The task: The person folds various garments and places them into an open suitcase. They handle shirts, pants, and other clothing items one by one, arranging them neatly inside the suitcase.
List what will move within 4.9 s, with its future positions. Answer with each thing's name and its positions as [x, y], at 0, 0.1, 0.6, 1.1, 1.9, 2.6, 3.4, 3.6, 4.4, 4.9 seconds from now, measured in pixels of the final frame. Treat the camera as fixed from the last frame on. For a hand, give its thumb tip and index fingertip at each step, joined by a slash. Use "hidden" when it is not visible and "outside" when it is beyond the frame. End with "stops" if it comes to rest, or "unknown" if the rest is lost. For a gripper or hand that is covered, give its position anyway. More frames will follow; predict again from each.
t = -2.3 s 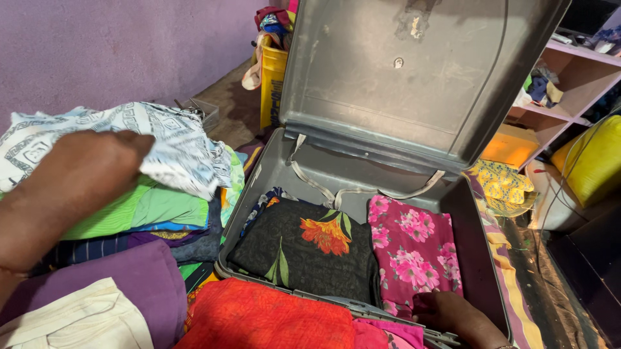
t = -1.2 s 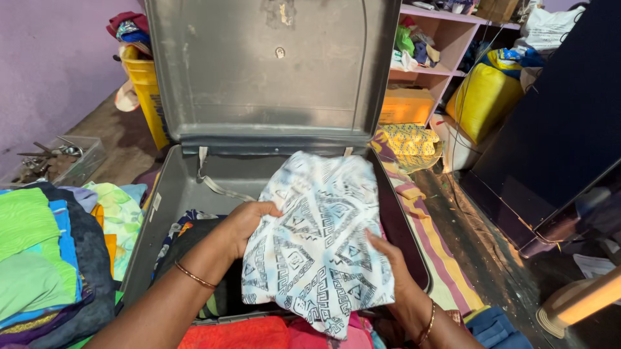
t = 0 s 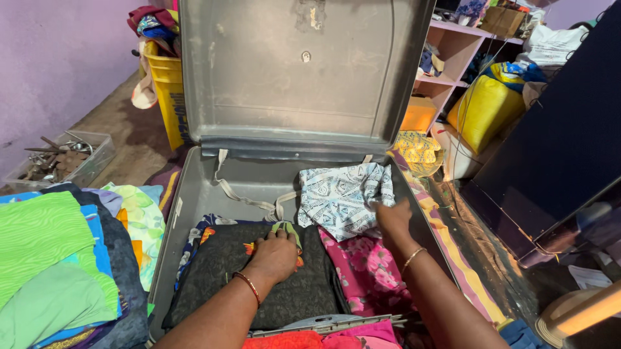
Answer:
white and blue geometric-print garment: [344, 199] [344, 198] [345, 202] [345, 201] [341, 204] [355, 206] stops
bright green garment: [49, 257] [49, 257] [49, 257] [49, 257] [49, 257] [49, 257] [49, 257] [49, 257] [49, 257] outside
bright blue leaf-print garment: [100, 247] [100, 247] [100, 247] [100, 247] [100, 247] [100, 247] [100, 247] [100, 247] [100, 247] [71, 310]
left hand: [292, 265]/[287, 240] [292, 264]/[287, 239] [289, 268]/[285, 243] [287, 268]/[285, 244] [290, 264]/[287, 240] [298, 259]/[290, 241] [356, 229]/[344, 174] [276, 246]/[278, 164] [55, 345]/[38, 259] [33, 314]/[14, 268]
right hand: [375, 205]/[393, 205] [372, 214]/[378, 190] [376, 221]/[364, 193] [367, 217]/[355, 203] [368, 212]/[374, 193] [309, 262]/[306, 245] [301, 279]/[305, 266] stops

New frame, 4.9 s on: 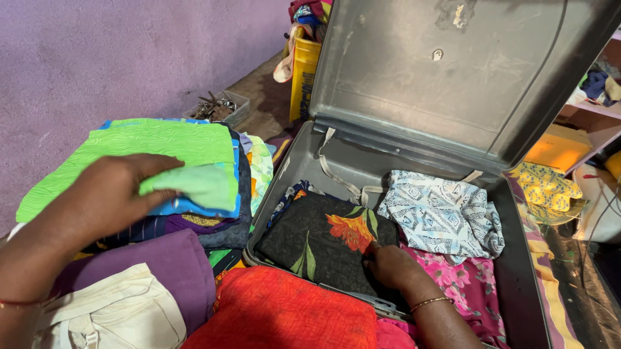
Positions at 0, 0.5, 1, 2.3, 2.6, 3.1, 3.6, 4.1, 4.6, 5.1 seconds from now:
bright green garment: [141, 160] [130, 161] [135, 170] [135, 170] [135, 170] [135, 170] [106, 151] [140, 168] stops
bright blue leaf-print garment: [199, 206] [215, 184] [208, 213] [208, 213] [208, 213] [208, 213] [184, 153] [235, 191] stops
folded purple and cream garments: [131, 294] [131, 294] [137, 302] [290, 331] [274, 263] stops
folded navy striped and dark garments: [170, 230] [170, 230] [170, 230] [170, 230] [170, 230] [170, 230] [165, 195] [152, 231] stops
left hand: [180, 198]/[178, 165] [193, 195]/[193, 158] [140, 296]/[123, 242] outside [186, 322]/[171, 260] [184, 230]/[207, 166] [155, 193]/[143, 143] [21, 114]/outside [98, 118]/[75, 85] [243, 138]/[237, 100]
right hand: [366, 262]/[371, 253] [367, 263]/[372, 253] [366, 263]/[371, 253] [367, 261]/[370, 252] [367, 258]/[371, 249] [369, 259]/[372, 249] [368, 260]/[372, 251] [368, 263]/[372, 254] [367, 264]/[371, 254] [345, 200]/[355, 200]

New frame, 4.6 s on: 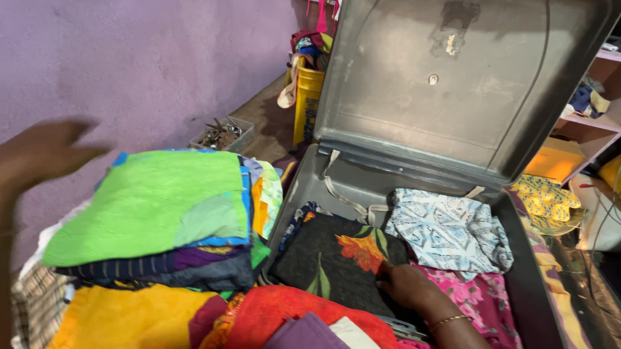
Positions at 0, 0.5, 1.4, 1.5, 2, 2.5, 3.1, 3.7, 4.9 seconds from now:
light blue graphic T-shirt: hidden hidden hidden [274, 149] [258, 131] [250, 102] [347, 80] [404, 70] [394, 198]
left hand: [116, 150]/[95, 119] [253, 163]/[246, 126] [238, 163]/[230, 155] [237, 163]/[231, 155] [236, 168]/[241, 160] [232, 169]/[229, 165] [232, 173]/[226, 165] [243, 133]/[237, 113] [397, 244]/[410, 234]
right hand: [380, 285]/[383, 274] [354, 220]/[364, 219] [266, 152]/[256, 161] [259, 151]/[251, 156] [266, 151]/[269, 145] [280, 114]/[293, 94] [376, 78]/[393, 60] [498, 19]/[486, 12] [482, 173]/[441, 177]

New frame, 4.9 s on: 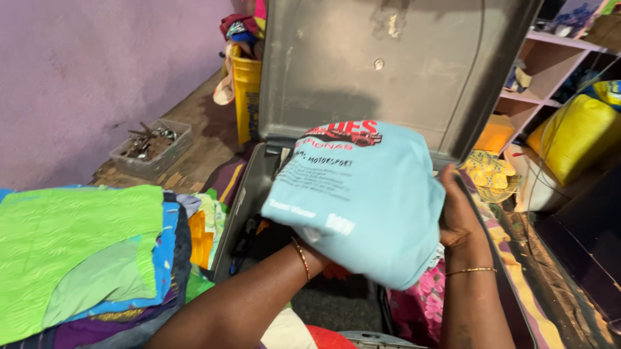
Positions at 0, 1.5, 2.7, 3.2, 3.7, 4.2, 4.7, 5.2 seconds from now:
light blue graphic T-shirt: [359, 199] [328, 162] [297, 198] [295, 200] [279, 201] [280, 204] [288, 202] [276, 240]
left hand: [366, 247]/[378, 233] [276, 146]/[292, 149] [311, 214]/[287, 187] [311, 212]/[289, 186] [317, 214]/[294, 191] [316, 215]/[293, 191] [317, 218]/[297, 193] [361, 214]/[360, 152]
right hand: [442, 166]/[402, 172] [362, 213]/[392, 174] [323, 243]/[319, 208] [309, 260]/[300, 229] [324, 256]/[324, 216] [322, 256]/[324, 215] [317, 247]/[323, 219] [317, 248]/[323, 224]

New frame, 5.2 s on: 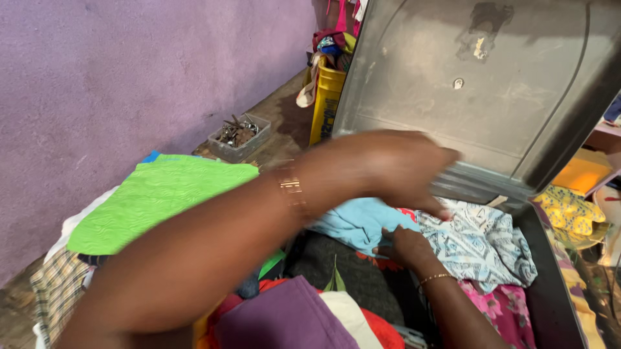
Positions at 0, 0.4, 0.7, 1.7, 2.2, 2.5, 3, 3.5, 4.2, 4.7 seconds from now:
bright green garment: [160, 199] [160, 199] [160, 199] [190, 188] [426, 279] [461, 310] [429, 263] [381, 263] [372, 243] [343, 248]
left hand: [440, 220]/[444, 162] [212, 262]/[224, 185] [220, 264]/[223, 193] [175, 167]/[196, 142] [440, 221]/[464, 213] [428, 271]/[434, 271] [405, 248]/[401, 216] [368, 264]/[351, 221] [345, 222]/[334, 218] [310, 219]/[311, 219]
right hand: [375, 252]/[384, 231] [393, 278]/[388, 243] outside/[375, 347] outside outside outside/[517, 331] [457, 249]/[453, 229] [387, 240]/[389, 226] [357, 283]/[353, 271] [329, 292]/[318, 285]

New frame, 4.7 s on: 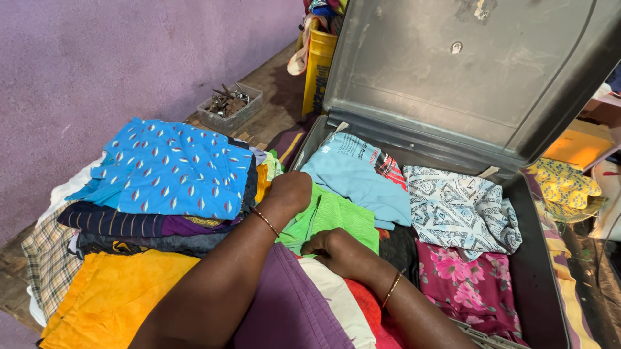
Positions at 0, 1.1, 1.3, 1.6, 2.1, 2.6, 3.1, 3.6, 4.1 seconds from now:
bright green garment: [330, 221] [338, 240] [342, 242] [343, 241] [338, 242] [323, 243] stops
bright blue leaf-print garment: [173, 168] [173, 168] [173, 168] [173, 168] [173, 168] [173, 168] [165, 172] [172, 157] [293, 69]
left hand: [299, 192]/[300, 193] [304, 223]/[313, 207] [324, 204]/[321, 199] [335, 225]/[326, 197] [333, 226]/[325, 197] [334, 176]/[335, 134] [177, 223]/[193, 179] [192, 192]/[188, 167] [269, 40]/[259, 55]
right hand: [313, 261]/[303, 254] [343, 238]/[363, 208] [363, 234]/[385, 225] [369, 264]/[378, 243] [350, 275]/[346, 218] [348, 273]/[342, 219] [347, 273]/[341, 220] [348, 274]/[344, 220] [349, 254]/[355, 208]

